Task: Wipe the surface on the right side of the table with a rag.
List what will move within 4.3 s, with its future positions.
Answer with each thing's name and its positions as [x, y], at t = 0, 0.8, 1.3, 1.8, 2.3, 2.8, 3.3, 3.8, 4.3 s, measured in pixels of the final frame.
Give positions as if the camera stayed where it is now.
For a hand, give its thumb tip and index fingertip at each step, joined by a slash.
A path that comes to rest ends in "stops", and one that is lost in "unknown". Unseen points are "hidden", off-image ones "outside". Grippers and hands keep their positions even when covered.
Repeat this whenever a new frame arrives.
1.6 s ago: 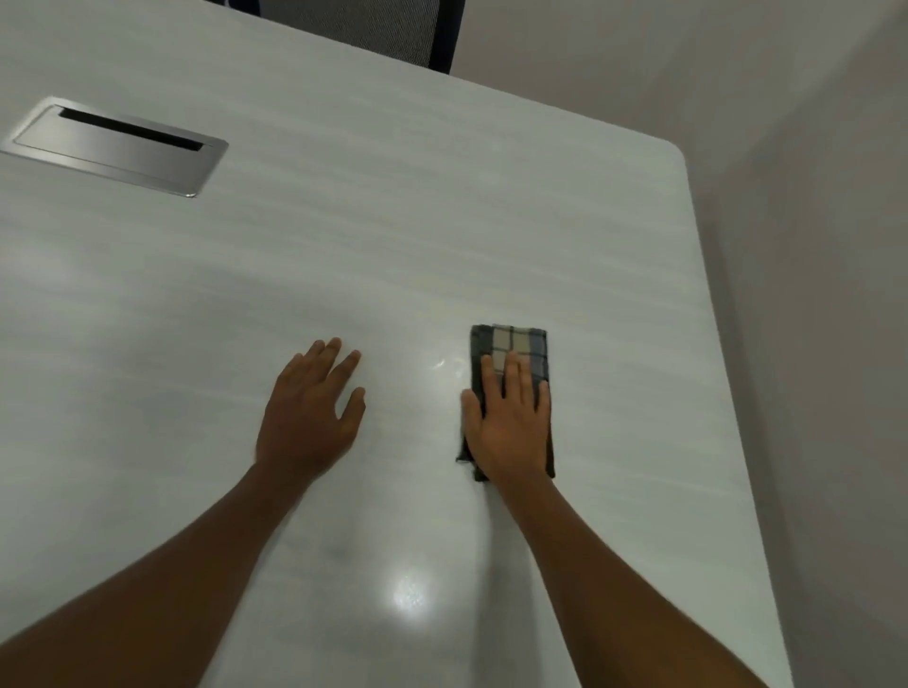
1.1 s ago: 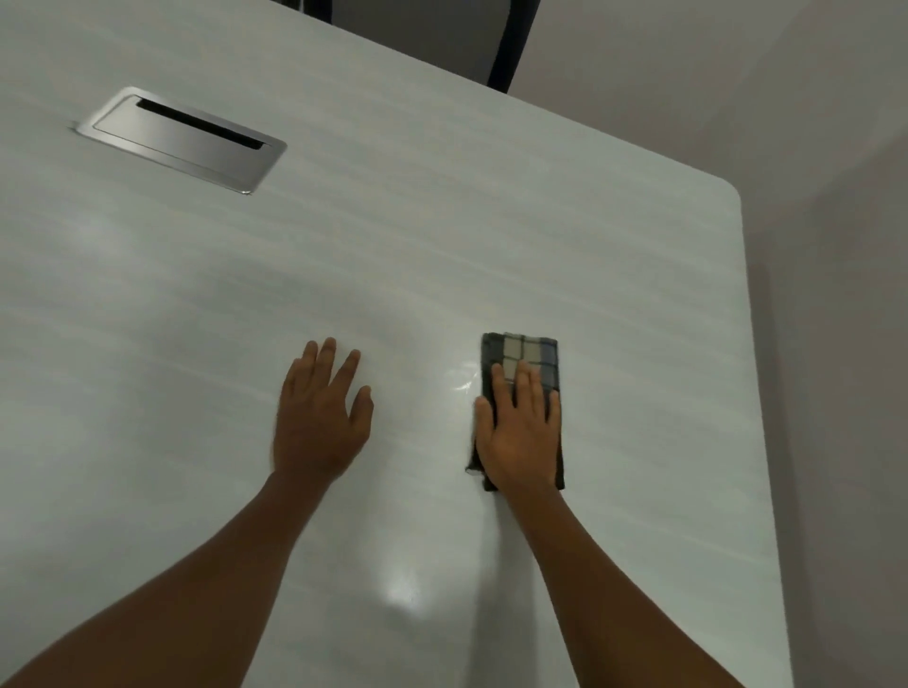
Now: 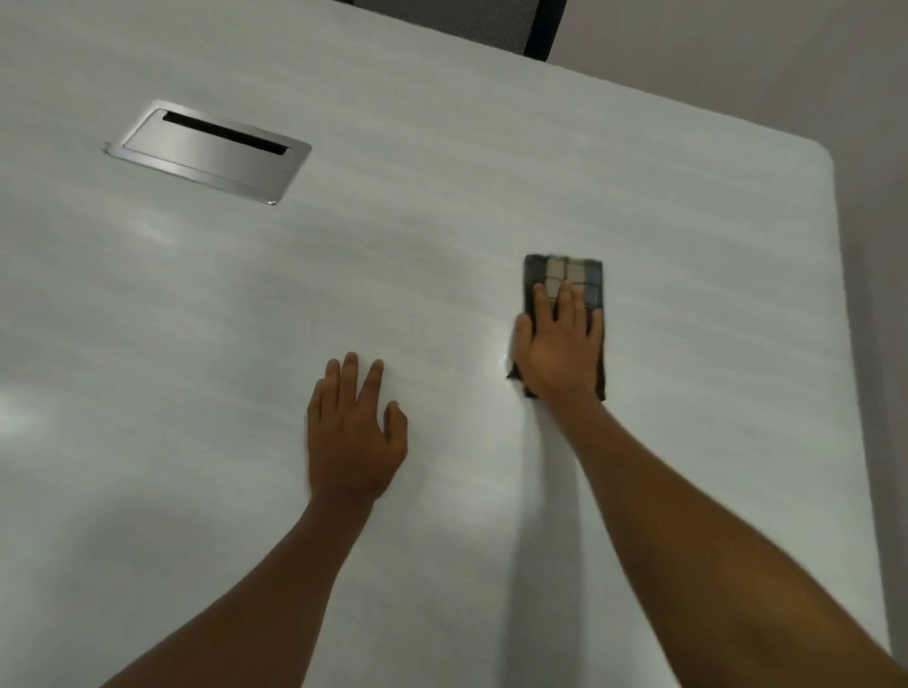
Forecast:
folded dark plaid rag: [563, 325] [452, 421] [469, 372] [498, 281] [346, 433] [340, 378] [359, 321] [391, 272] [228, 418]
left hand: [388, 404]/[370, 364] [258, 383]/[249, 347] [261, 380]/[251, 343] [263, 379]/[251, 341] [248, 386]/[252, 349] [165, 350]/[170, 314] [167, 349]/[173, 313] [172, 351]/[176, 313] [106, 350]/[135, 317]
right hand: [527, 318]/[545, 298] [416, 421]/[430, 378] [441, 386]/[437, 344] [462, 281]/[484, 258] [306, 444]/[326, 395] [302, 378]/[327, 342] [326, 331]/[338, 296] [353, 266]/[389, 251] [193, 425]/[219, 383]

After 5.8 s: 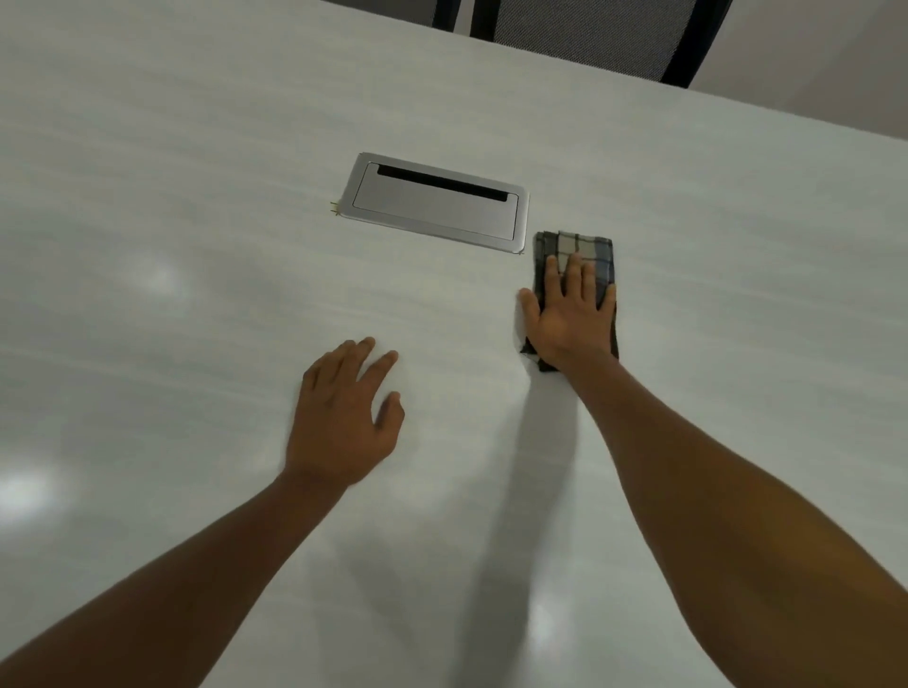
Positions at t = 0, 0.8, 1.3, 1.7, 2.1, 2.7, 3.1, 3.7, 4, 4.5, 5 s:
folded dark plaid rag: [573, 299] [471, 370] [455, 343] [504, 284] [467, 281] [352, 387] [290, 325] [336, 228] [305, 197] [121, 352] [94, 317]
left hand: [388, 394]/[384, 354] [229, 354]/[228, 315] [228, 352]/[227, 313] [232, 351]/[229, 311] [232, 351]/[231, 314] [64, 327]/[75, 287] [59, 324]/[66, 285] [64, 319]/[64, 279] [66, 323]/[65, 281] [22, 340]/[64, 307] outside
right hand: [527, 291]/[555, 260] [431, 358]/[459, 321] [416, 338]/[433, 298] [470, 287]/[481, 252] [431, 275]/[454, 244] [320, 388]/[336, 341] [258, 336]/[263, 294] [309, 244]/[315, 209] [254, 192]/[296, 175] [71, 349]/[114, 311] [41, 312]/[93, 280]

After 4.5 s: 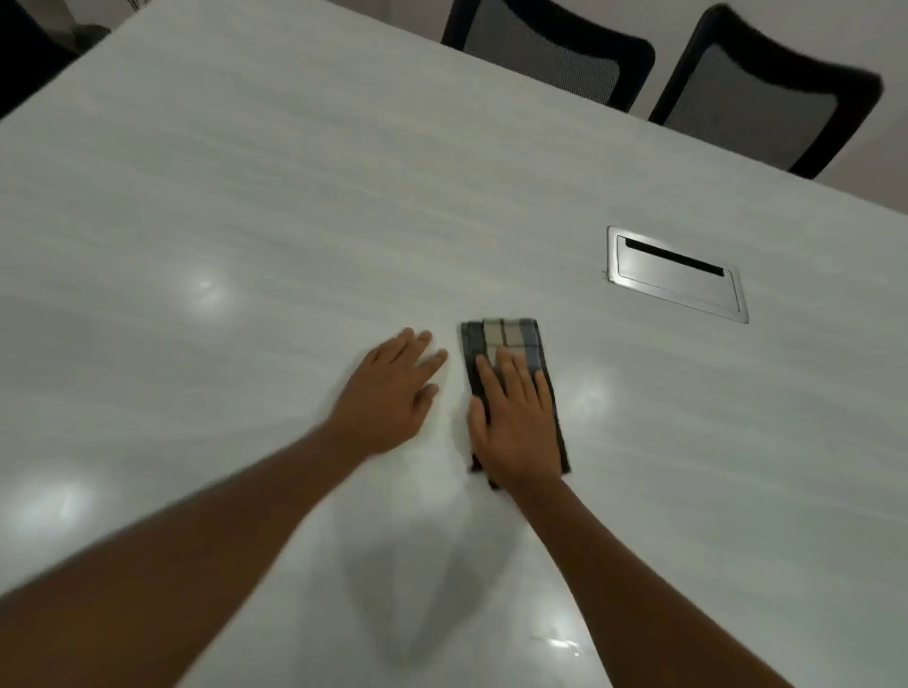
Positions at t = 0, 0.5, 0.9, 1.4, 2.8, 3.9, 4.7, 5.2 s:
folded dark plaid rag: [512, 400] [480, 368] [487, 329] [516, 255] [351, 342] [378, 221] [208, 272] [184, 239]
left hand: [429, 386]/[436, 356] [318, 346]/[320, 315] [320, 345]/[322, 314] [320, 345]/[321, 311] [157, 296]/[168, 260] [163, 298]/[170, 260] [5, 259]/[33, 223] outside/[1, 208]
right hand: [478, 397]/[484, 362] [450, 364]/[456, 333] [453, 327]/[459, 296] [482, 254]/[492, 223] [321, 352]/[324, 307] [341, 209]/[369, 192] [162, 258]/[211, 231] [139, 236]/[175, 206]

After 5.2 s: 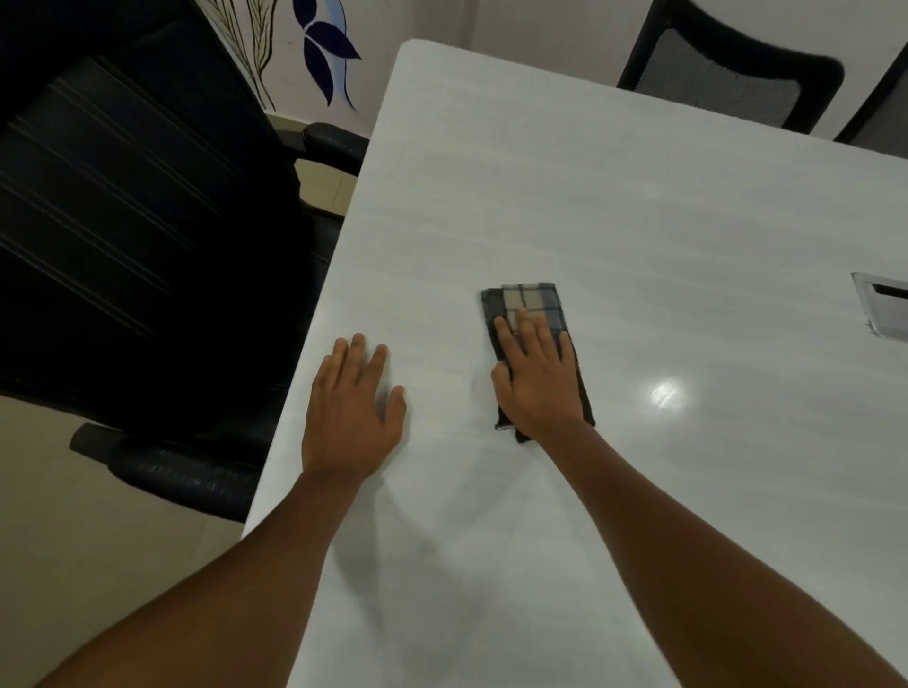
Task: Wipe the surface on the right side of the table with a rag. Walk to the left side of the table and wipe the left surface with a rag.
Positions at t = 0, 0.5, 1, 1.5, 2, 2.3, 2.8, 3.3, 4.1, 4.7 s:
folded dark plaid rag: [533, 359] [558, 270] [483, 303] [479, 359] [457, 277] [393, 266] [323, 432] outside outside outside
left hand: [395, 388]/[375, 349] [396, 389]/[376, 347] [393, 390]/[375, 346] [353, 416]/[353, 372] [356, 414]/[352, 371] [358, 416]/[353, 373] [205, 515]/[224, 489] outside outside outside
right hand: [503, 364]/[503, 322] [530, 278]/[530, 247] [447, 303]/[461, 277] [442, 359]/[456, 318] [428, 292]/[423, 257] [357, 276]/[361, 243] [318, 462]/[281, 400] outside outside outside

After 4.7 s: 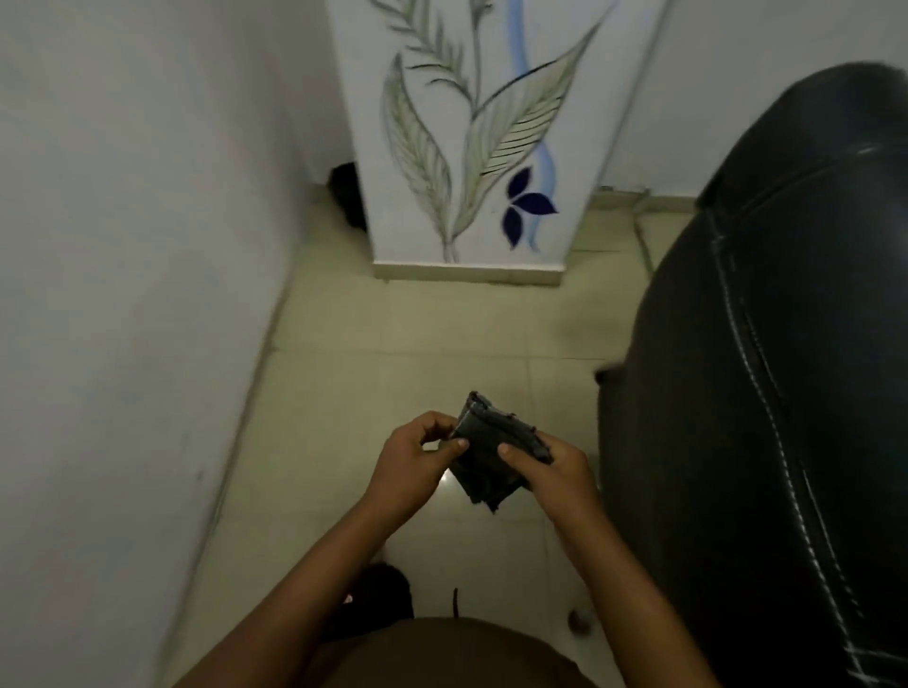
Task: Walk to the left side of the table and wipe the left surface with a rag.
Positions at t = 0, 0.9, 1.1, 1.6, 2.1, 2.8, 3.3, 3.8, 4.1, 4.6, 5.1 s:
folded dark plaid rag: [495, 451] [548, 150] [600, 129] [729, 167] [822, 204] [901, 305] outside [842, 331] [803, 265] [875, 268] outside
left hand: [460, 443]/[464, 438] [543, 132]/[558, 95] [595, 112]/[609, 85] [732, 159]/[740, 150] [907, 157]/outside [890, 298]/outside [898, 370]/outside [822, 313]/[835, 342] [798, 251]/[800, 271] [858, 255]/[876, 285] outside
right hand: [500, 444]/[503, 428] [554, 145]/[559, 146] [604, 130]/[615, 148] [739, 162]/[742, 174] [867, 213]/[882, 219] [815, 298]/[838, 327] [800, 289]/[812, 315] [769, 244]/[777, 267] [762, 234]/[768, 258] [792, 232]/[800, 252] [835, 252]/[826, 279]

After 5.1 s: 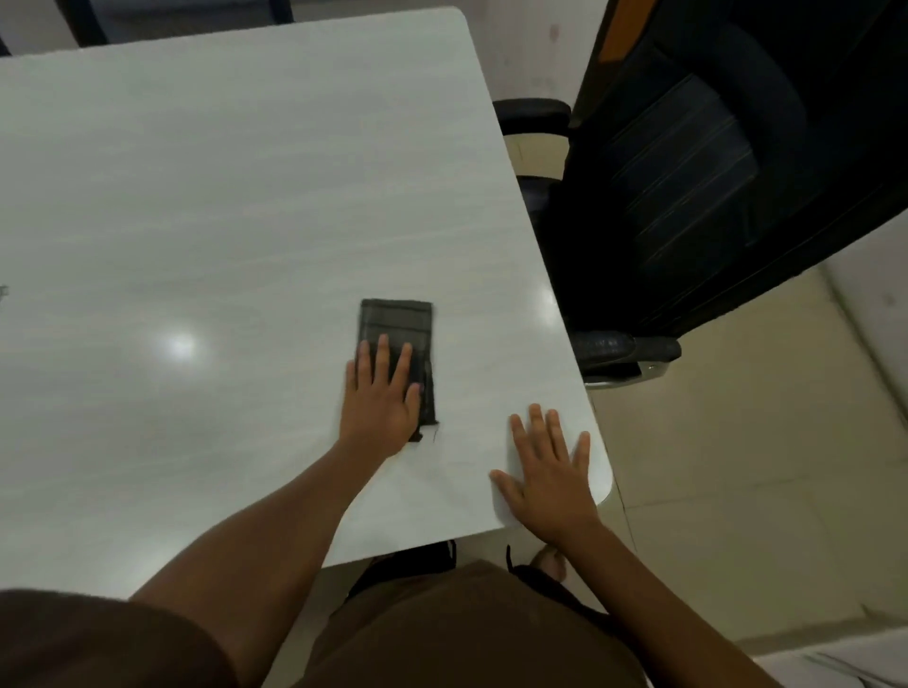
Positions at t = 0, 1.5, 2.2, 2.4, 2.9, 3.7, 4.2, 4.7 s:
folded dark plaid rag: [394, 367] [337, 453] [303, 374] [293, 314] [348, 481] [242, 468] [188, 403] [223, 384]
left hand: [413, 384]/[402, 348] [351, 477]/[341, 432] [292, 404]/[311, 366] [306, 337]/[303, 304] [352, 514]/[351, 466] [259, 493]/[257, 448] [182, 435]/[194, 394] [239, 398]/[230, 366]
right hand: [497, 468]/[518, 413] [443, 479]/[459, 429] [403, 470]/[431, 417] [403, 470]/[430, 416] [411, 472]/[434, 420] [338, 475]/[396, 444] [346, 463]/[399, 444] [347, 462]/[401, 444]

